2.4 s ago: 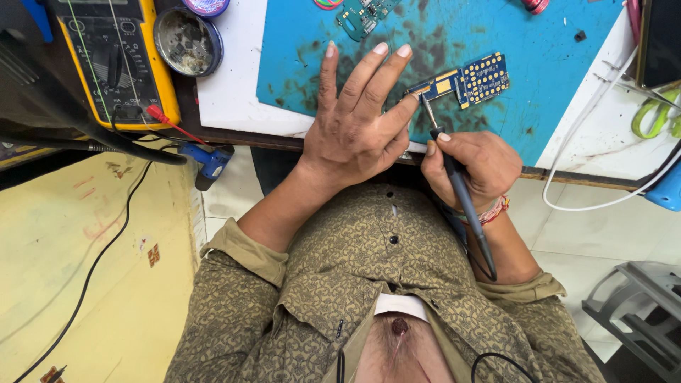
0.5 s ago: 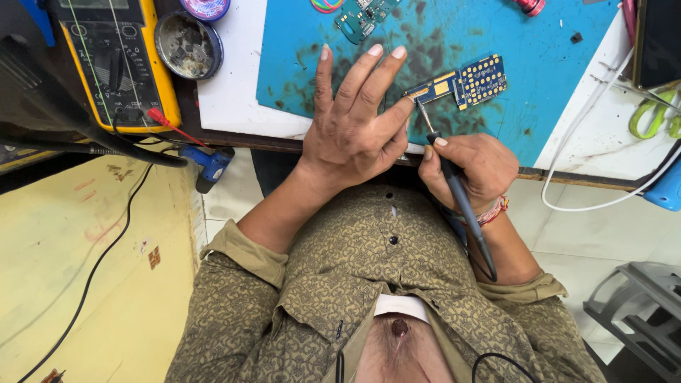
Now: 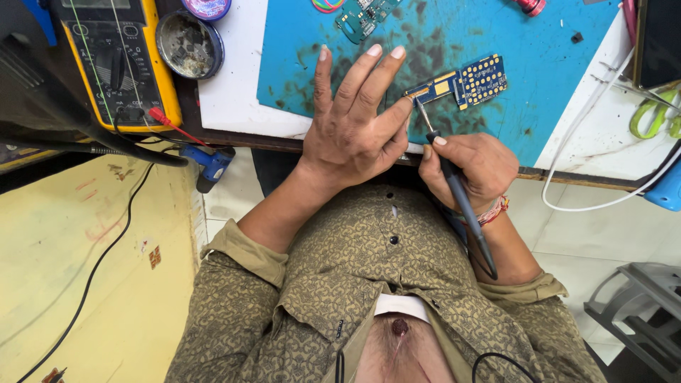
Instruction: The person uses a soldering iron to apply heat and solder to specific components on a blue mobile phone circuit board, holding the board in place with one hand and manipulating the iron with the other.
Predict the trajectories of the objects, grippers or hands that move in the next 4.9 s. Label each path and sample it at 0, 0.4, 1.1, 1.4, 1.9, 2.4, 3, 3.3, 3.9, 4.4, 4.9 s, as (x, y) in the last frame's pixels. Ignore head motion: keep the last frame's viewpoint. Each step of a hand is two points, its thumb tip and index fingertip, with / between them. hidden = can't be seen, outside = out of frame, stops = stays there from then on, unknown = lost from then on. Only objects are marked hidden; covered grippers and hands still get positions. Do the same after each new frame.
soldering iron with dark grey handle: (454, 183) (453, 184) (453, 183) (454, 182) (458, 189) (455, 167) (489, 171) (484, 173) (454, 180) (454, 189) (453, 189)
blue phone circuit board: (460, 86) (459, 87) (461, 87) (460, 87) (459, 86) (454, 84) (413, 86) (417, 92) (407, 68) stops
left hand: (396, 120)/(400, 105) (397, 120)/(400, 106) (396, 120)/(400, 107) (397, 121)/(399, 107) (396, 122)/(399, 107) (408, 132)/(403, 92) (404, 141)/(415, 107) (394, 124)/(426, 88) (394, 136)/(399, 106) stops
right hand: (427, 144)/(439, 142) (425, 146)/(439, 144) (426, 146)/(438, 143) (425, 147)/(437, 143) (432, 148)/(444, 147) (448, 125)/(450, 114) (468, 144)/(481, 107) (471, 145)/(490, 118) (434, 144)/(449, 141) (425, 150)/(439, 150) (424, 149)/(439, 149)

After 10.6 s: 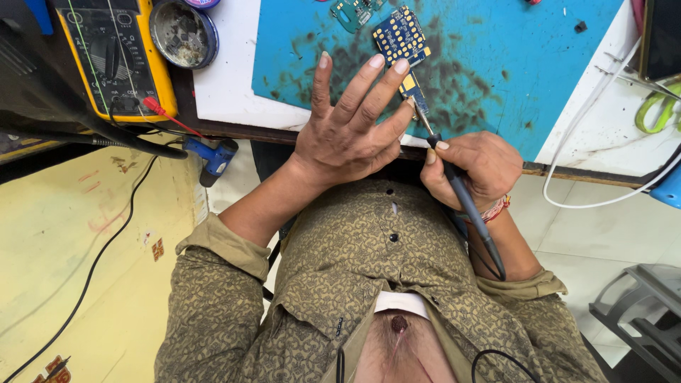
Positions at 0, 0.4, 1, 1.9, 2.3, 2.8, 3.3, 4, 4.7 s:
soldering iron with dark grey handle: (459, 187) (458, 187) (462, 187) (459, 180) (463, 122) (524, 122) (465, 172) (463, 182) (461, 182)
left hand: (394, 130)/(403, 106) (393, 129)/(403, 106) (392, 128)/(403, 105) (389, 129)/(400, 105) (393, 134)/(397, 111) (402, 135)/(401, 106) (403, 143)/(400, 105) (396, 133)/(398, 108) (395, 131)/(398, 109)
right hand: (433, 145)/(444, 148) (433, 145)/(444, 148) (429, 130)/(443, 134) (441, 143)/(453, 141) (406, 120)/(461, 73) (487, 104)/(530, 74) (448, 143)/(458, 134) (440, 150)/(451, 151) (440, 150)/(448, 149)

